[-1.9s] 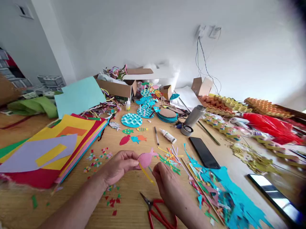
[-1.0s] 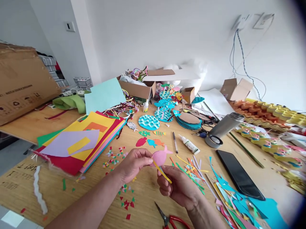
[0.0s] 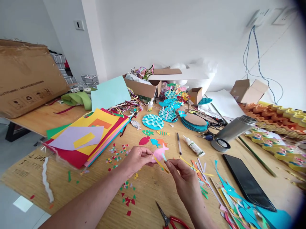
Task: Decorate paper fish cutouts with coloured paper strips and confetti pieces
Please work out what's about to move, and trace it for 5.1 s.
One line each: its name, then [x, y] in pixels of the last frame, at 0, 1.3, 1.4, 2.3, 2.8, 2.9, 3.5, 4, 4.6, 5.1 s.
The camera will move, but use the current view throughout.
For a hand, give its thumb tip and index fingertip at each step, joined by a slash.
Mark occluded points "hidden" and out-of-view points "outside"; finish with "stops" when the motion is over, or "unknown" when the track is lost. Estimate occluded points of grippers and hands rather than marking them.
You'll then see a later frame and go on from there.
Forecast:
pink paper fish cutout: [159, 154] [161, 160] stops
light blue paper strip: [165, 160] [159, 164] [159, 164] [159, 165] [159, 165] [159, 165] [161, 168] [159, 164] stops
left hand: [160, 159]/[158, 160] [160, 164]/[161, 166] [159, 164]/[160, 165] [159, 164]/[160, 166] [159, 164]/[160, 166] [158, 163]/[159, 166] [158, 161]/[159, 165] [159, 162]/[160, 167] stops
right hand: [165, 162]/[163, 165] [160, 168]/[161, 173] [160, 167]/[162, 173] [160, 168]/[163, 175] [160, 168]/[163, 175] [160, 168]/[162, 175] [160, 164]/[158, 172] [161, 165]/[162, 174] [161, 164]/[161, 174] [158, 167]/[158, 174]

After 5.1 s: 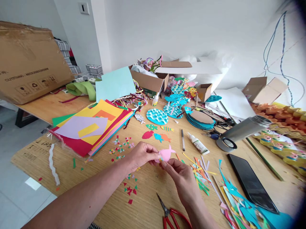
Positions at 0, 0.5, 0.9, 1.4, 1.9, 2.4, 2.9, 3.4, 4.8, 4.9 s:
pink paper fish cutout: [165, 155] [165, 154] [163, 152] [162, 151] [164, 151] [163, 151] [164, 151] [164, 150] stops
yellow paper strip: hidden hidden hidden hidden hidden hidden hidden [191, 159] [185, 149] [183, 152]
left hand: [165, 157]/[163, 162] [164, 159]/[161, 162] [162, 156]/[158, 161] [162, 155]/[158, 159] [163, 156]/[156, 159] [163, 156]/[158, 159] stops
right hand: [162, 161]/[161, 168] [162, 161]/[161, 167] [164, 160]/[161, 166] [164, 160]/[162, 167] [210, 160]/[207, 159] [212, 178]/[209, 180] [205, 175]/[202, 178] [205, 162]/[200, 163] [189, 154]/[188, 158] [188, 155]/[186, 159]

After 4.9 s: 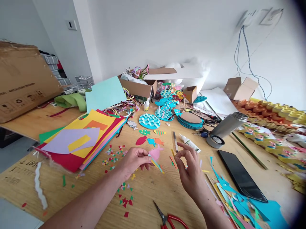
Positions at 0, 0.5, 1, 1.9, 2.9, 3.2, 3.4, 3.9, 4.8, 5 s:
yellow paper strip: [174, 155] [160, 156] [163, 159] [159, 162] [156, 160] stops
left hand: [154, 159]/[152, 162] [155, 160]/[153, 162] [155, 161]/[155, 161] [157, 163]/[155, 163] stops
right hand: [178, 157]/[177, 161] [166, 161]/[164, 158] [164, 162]/[163, 164] [160, 164]/[158, 165] [159, 163]/[160, 169] [158, 162]/[159, 170] [158, 163]/[159, 171] [158, 164]/[159, 172] stops

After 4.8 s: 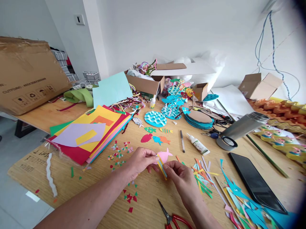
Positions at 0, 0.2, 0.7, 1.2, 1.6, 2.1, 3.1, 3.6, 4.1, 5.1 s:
yellow paper strip: [161, 160] [161, 160] [161, 160] [161, 159] [162, 163] [161, 161] [162, 161] [162, 162] [161, 163] [166, 165]
right hand: [163, 165]/[164, 172] [163, 165]/[164, 172] [163, 164]/[164, 172] [161, 164]/[164, 173] [161, 165]/[166, 174] [162, 164]/[168, 174] [162, 165]/[167, 174] [161, 165]/[164, 174] [161, 164]/[163, 173] [204, 165]/[202, 167]

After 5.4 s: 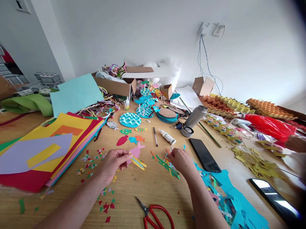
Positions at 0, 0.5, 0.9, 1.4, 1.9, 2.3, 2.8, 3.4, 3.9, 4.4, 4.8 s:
light blue paper strip: [138, 162] [138, 162] [138, 162] [138, 163] [138, 162] [138, 163] [138, 163] [139, 163] [137, 164] [142, 169] [141, 166]
yellow paper strip: [140, 162] [140, 162] [140, 162] [140, 162] [140, 162] [140, 162] [140, 162] [141, 163] [138, 163] [144, 169] [144, 166]
light blue paper strip: hidden hidden hidden hidden hidden hidden [165, 157] [169, 148] [150, 160] [149, 158] [147, 158]
left hand: [134, 155]/[131, 161] [134, 155]/[131, 161] [134, 155]/[131, 161] [134, 155]/[132, 161] [134, 155]/[131, 161] [135, 155]/[132, 160] [134, 156]/[131, 160] [135, 156]/[132, 161] [135, 156]/[133, 160] [137, 160]/[139, 160] [136, 158]/[137, 157]
right hand: [170, 155]/[171, 157] [169, 152]/[168, 154] [168, 153]/[167, 155] [174, 153]/[172, 154] [171, 156]/[171, 160] [172, 151]/[170, 154] [171, 152]/[167, 153] [171, 140]/[169, 143] [146, 155]/[147, 152] [142, 157]/[145, 150] [139, 161]/[142, 165]

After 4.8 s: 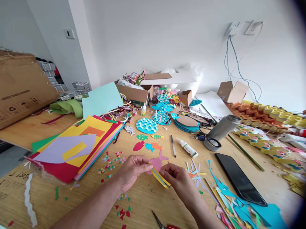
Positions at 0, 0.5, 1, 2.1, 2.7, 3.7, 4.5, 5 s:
light blue paper strip: [160, 177] [155, 172] hidden hidden hidden hidden hidden hidden
yellow paper strip: [163, 178] [157, 172] hidden hidden hidden hidden hidden hidden
light blue paper strip: [165, 169] [163, 163] [157, 169] [156, 170] [155, 172] [154, 172] stops
right hand: [158, 171]/[159, 175] [164, 164]/[165, 171] [158, 169]/[157, 173] [158, 169]/[157, 175] [157, 170]/[156, 174] [156, 169]/[161, 173] [154, 170]/[154, 178] [154, 172]/[156, 183]

